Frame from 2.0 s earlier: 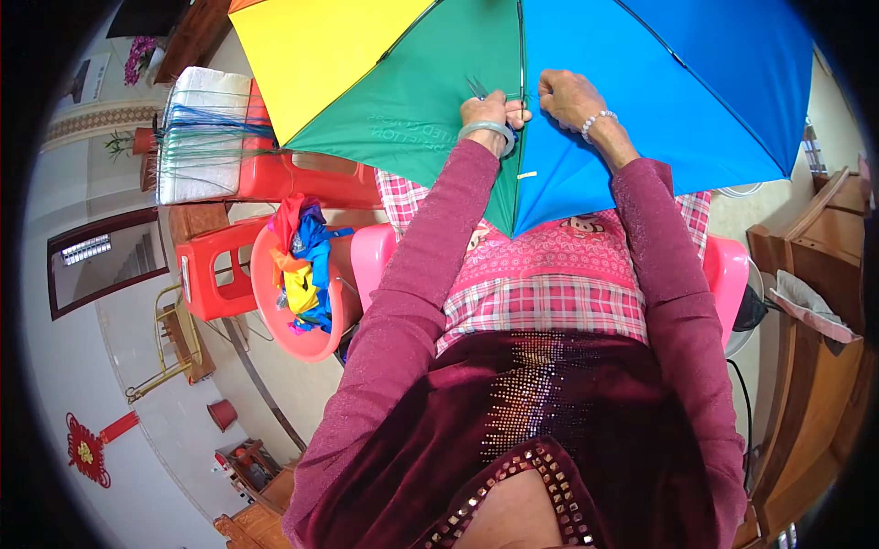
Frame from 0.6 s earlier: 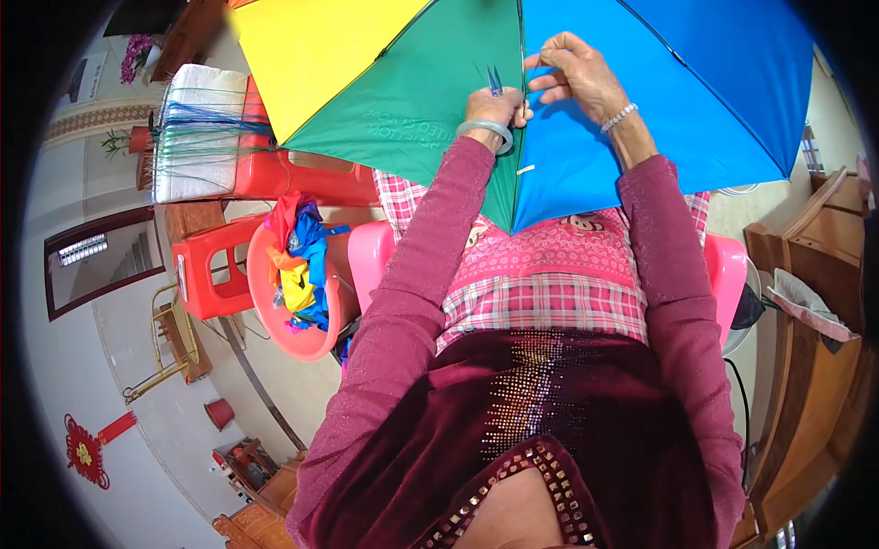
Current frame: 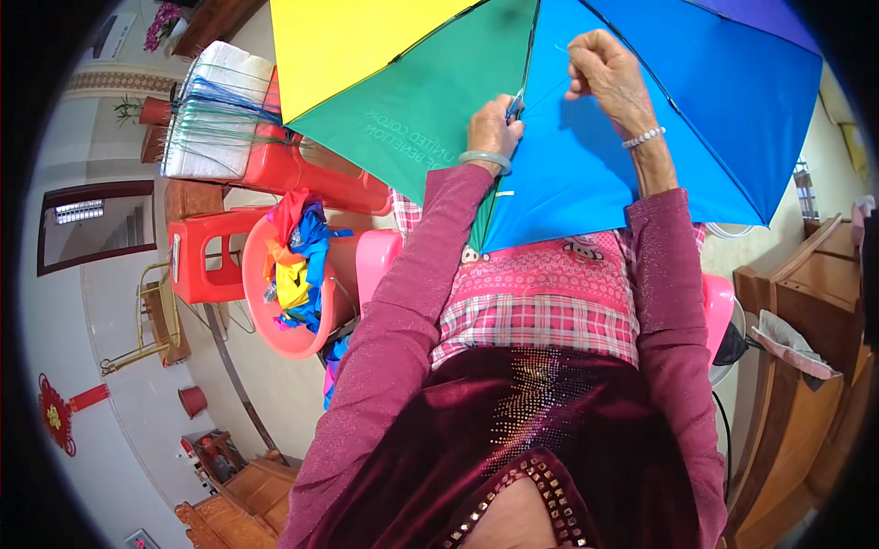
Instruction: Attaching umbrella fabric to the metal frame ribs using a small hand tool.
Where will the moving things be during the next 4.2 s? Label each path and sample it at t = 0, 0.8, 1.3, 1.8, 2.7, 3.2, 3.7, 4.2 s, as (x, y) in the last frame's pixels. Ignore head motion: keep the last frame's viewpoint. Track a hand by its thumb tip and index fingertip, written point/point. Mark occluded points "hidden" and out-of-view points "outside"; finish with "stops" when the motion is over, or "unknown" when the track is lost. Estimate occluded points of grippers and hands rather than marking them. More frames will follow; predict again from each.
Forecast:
rainbow umbrella: (538, 62) (514, 66) (523, 80) (524, 77) (527, 73) (525, 74) (517, 76) (530, 62)
blue thread snips: (515, 106) (459, 102) (502, 107) (512, 107) (485, 94) (505, 105) (488, 114) (510, 115)
sewing needle with thread: (562, 49) hidden hidden (557, 57) (573, 58) (581, 60) hidden hidden
left hand: (520, 121)/(514, 116) (484, 98)/(486, 104) (505, 115)/(491, 114) (526, 108)/(516, 104) (505, 97)/(505, 103) (513, 112)/(506, 107) (485, 127)/(476, 116) (501, 115)/(498, 118)
right hand: (572, 49)/(571, 54) (507, 121)/(503, 115) (556, 87)/(559, 87) (587, 38)/(580, 41) (541, 75)/(538, 78) (588, 62)/(578, 58) (520, 110)/(518, 104) (528, 109)/(527, 105)

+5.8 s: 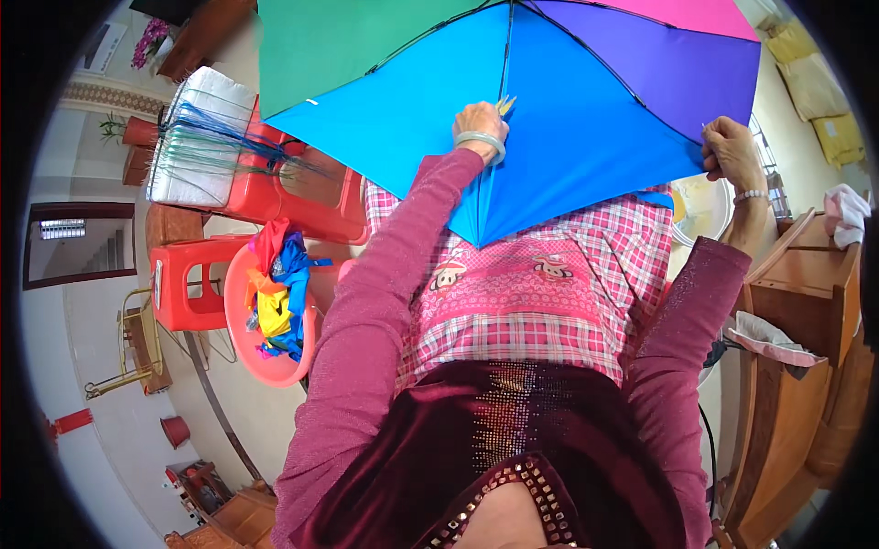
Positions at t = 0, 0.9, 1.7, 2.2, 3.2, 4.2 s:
rainbow umbrella: (511, 71) (526, 108) (543, 116) stops
blue thread snips: (504, 108) (496, 136) (509, 135) stops
left hand: (502, 128)/(489, 126) (510, 144)/(511, 150) (526, 141)/(526, 146) stops
right hand: (704, 127)/(704, 137) (541, 131)/(543, 128) (548, 149)/(547, 146) (544, 145)/(542, 145) (553, 143)/(547, 143) (568, 114)/(569, 118)

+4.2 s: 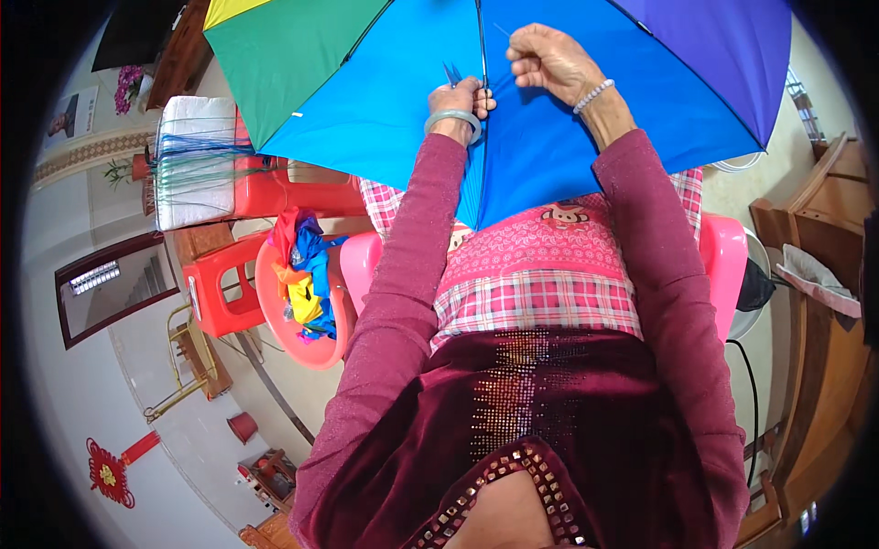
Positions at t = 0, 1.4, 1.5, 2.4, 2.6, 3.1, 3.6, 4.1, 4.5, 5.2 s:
rainbow umbrella: (489, 52) (478, 55) (477, 55) (482, 57) (473, 55) (464, 59) (459, 61) (457, 55) (447, 49) (441, 51)
blue thread snips: (453, 78) (449, 83) (442, 87) (447, 87) (445, 85) (435, 93) (430, 95) (436, 95) (443, 95) (409, 93)
sewing needle with thread: (503, 32) hidden hidden (488, 86) hidden hidden hidden (460, 63) (455, 54) hidden
left hand: (476, 79)/(477, 86) (472, 83)/(474, 90) (463, 87)/(465, 91) (465, 85)/(472, 90) (464, 84)/(469, 91) (456, 92)/(463, 98) (454, 95)/(458, 102) (463, 99)/(453, 102) (454, 105)/(445, 102) (436, 90)/(435, 96)
right hand: (510, 37)/(512, 43) (487, 77)/(493, 79) (490, 77)/(494, 79) (499, 86)/(499, 93) (487, 80)/(488, 88) (480, 78)/(484, 92) (474, 86)/(477, 97) (473, 61)/(475, 69) (460, 48)/(463, 55) (454, 97)/(459, 94)

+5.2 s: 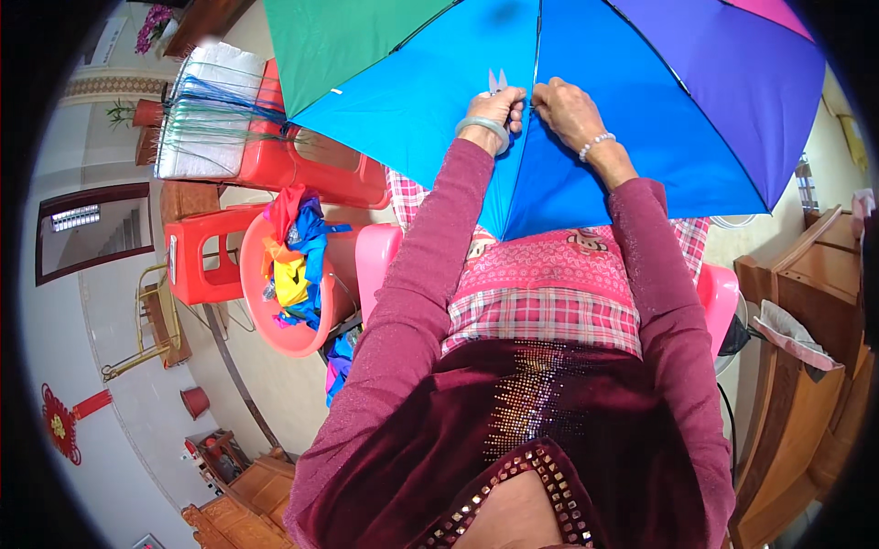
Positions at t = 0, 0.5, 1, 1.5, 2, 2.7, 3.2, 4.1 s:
blue thread snips: (497, 85) (492, 89) (499, 89) (502, 89) (497, 87) (498, 87) (495, 92) (527, 93)
left hand: (524, 91)/(521, 96) (515, 94)/(513, 99) (521, 94)/(524, 98) (528, 96)/(525, 98) (524, 94)/(522, 93) (525, 93)/(525, 99) (521, 95)/(521, 100) (530, 108)/(518, 104)
right hand: (541, 102)/(544, 100) (534, 104)/(529, 98) (540, 93)/(543, 94) (554, 80)/(555, 81) (564, 68)/(560, 68) (542, 104)/(541, 101) (532, 102)/(534, 104) (597, 69)/(595, 73)

